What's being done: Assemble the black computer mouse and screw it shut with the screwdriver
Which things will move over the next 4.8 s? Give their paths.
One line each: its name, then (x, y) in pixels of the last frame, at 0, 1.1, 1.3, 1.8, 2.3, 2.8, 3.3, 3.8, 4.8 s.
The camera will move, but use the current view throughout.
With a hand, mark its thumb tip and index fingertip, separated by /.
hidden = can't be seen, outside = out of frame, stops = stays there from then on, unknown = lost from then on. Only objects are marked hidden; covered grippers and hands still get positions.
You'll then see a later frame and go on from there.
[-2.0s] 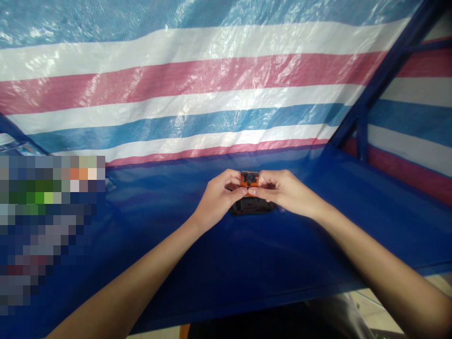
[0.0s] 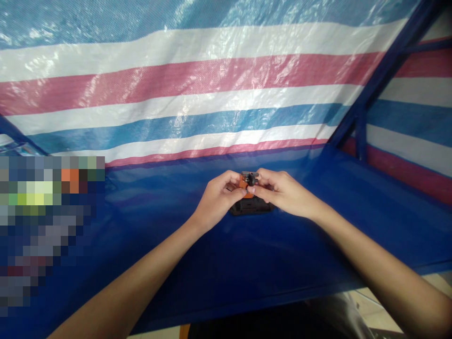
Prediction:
orange mouse circuit board with scroll wheel: (248, 183) (251, 190) (254, 191) (255, 189) (254, 192) (256, 196) (258, 196) (259, 194) (258, 185)
left hand: (248, 191)/(245, 189) (251, 190)/(248, 194) (256, 195)/(250, 198) (252, 187)/(249, 181) (252, 187)/(253, 179) (256, 190)/(254, 183) (257, 192)/(254, 185) (261, 197)/(260, 184) (252, 191)/(250, 182)
right hand: (249, 188)/(262, 193) (253, 184)/(264, 191) (251, 188)/(262, 193) (253, 185)/(262, 193) (253, 186)/(263, 194) (255, 187)/(259, 198) (254, 188)/(264, 199) (255, 188)/(265, 199) (253, 194)/(248, 181)

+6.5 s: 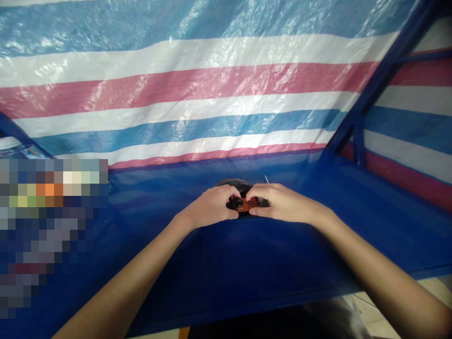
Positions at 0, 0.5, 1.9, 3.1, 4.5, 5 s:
black mouse top shell: (234, 184) (234, 184) (234, 184) (234, 184) (235, 186) (243, 175)
left hand: (239, 214)/(240, 202) (236, 214)/(239, 205) (242, 212)/(244, 206) (245, 212)/(244, 211) (246, 211)/(246, 206) (247, 213)/(245, 211)
right hand: (252, 210)/(248, 205) (252, 211)/(247, 207) (256, 208)/(250, 211) (258, 197)/(253, 202) (245, 190)/(234, 181) (248, 186)/(242, 166)

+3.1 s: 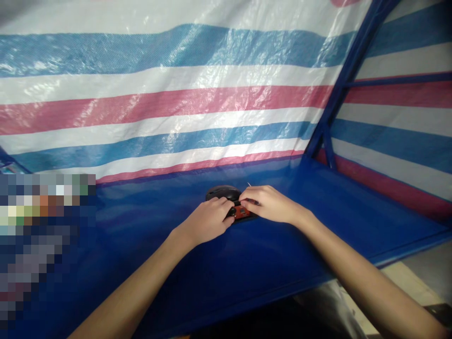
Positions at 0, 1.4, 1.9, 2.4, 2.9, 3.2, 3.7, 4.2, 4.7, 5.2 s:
black mouse top shell: (222, 193) (224, 192) (231, 182) (246, 190) (243, 206) stops
left hand: (234, 216)/(233, 215) (234, 215)/(235, 211) (235, 217)/(234, 216) (234, 210)/(236, 203) (238, 201)/(232, 183) (241, 230)/(237, 190) (238, 228)/(238, 193) (237, 228)/(236, 200) (238, 229)/(237, 202) (241, 227)/(242, 200)
right hand: (245, 201)/(241, 206) (233, 196)/(223, 188) (236, 192)/(230, 174) (258, 201)/(241, 181) (254, 219)/(235, 199) (254, 221)/(233, 203) stops

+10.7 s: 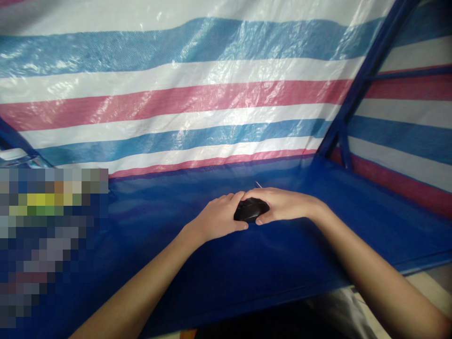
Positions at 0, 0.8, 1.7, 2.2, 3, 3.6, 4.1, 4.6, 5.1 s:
black mouse top shell: (251, 209) (251, 209) (251, 208) (249, 198) stops
left hand: (248, 225)/(248, 196) (248, 225)/(248, 197) (251, 227)/(244, 187) (232, 186)/(247, 191) (229, 187)/(242, 191) stops
right hand: (259, 223)/(241, 205) (260, 224)/(241, 205) (260, 223)/(237, 199) (257, 213)/(241, 192) (246, 209)/(236, 189) stops

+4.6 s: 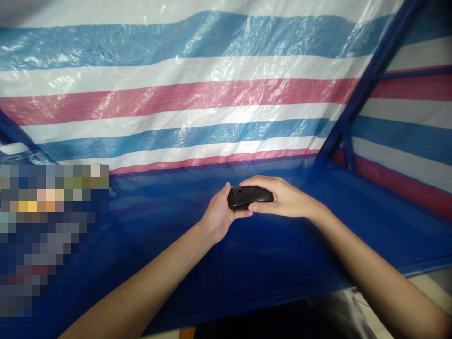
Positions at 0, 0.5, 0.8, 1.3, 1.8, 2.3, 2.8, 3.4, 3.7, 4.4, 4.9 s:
black mouse top shell: (250, 195) (250, 195) (249, 195) (249, 195) (250, 195) (249, 196) (247, 191) (245, 189) (245, 189) (237, 190) (242, 191)
black mouse base: (244, 207) (244, 207) (243, 207) (243, 207) (243, 207) (242, 207) (247, 203) (245, 200) (245, 199) (238, 200) (235, 201)
left hand: (231, 185)/(244, 189) (231, 185)/(244, 188) (231, 185)/(243, 189) (232, 184)/(245, 190) (233, 184)/(247, 190) (234, 185)/(247, 190) (229, 183)/(242, 185) (226, 180)/(241, 184) (226, 180)/(236, 181) (222, 180)/(231, 184) (225, 178)/(233, 184)
right hand: (251, 209)/(239, 188) (251, 208)/(239, 188) (250, 209)/(239, 187) (250, 209)/(240, 188) (250, 208)/(240, 187) (249, 209)/(238, 188) (256, 172)/(243, 175) (252, 171)/(256, 183) (252, 171)/(256, 181) (246, 186)/(239, 179) (241, 201)/(238, 178)

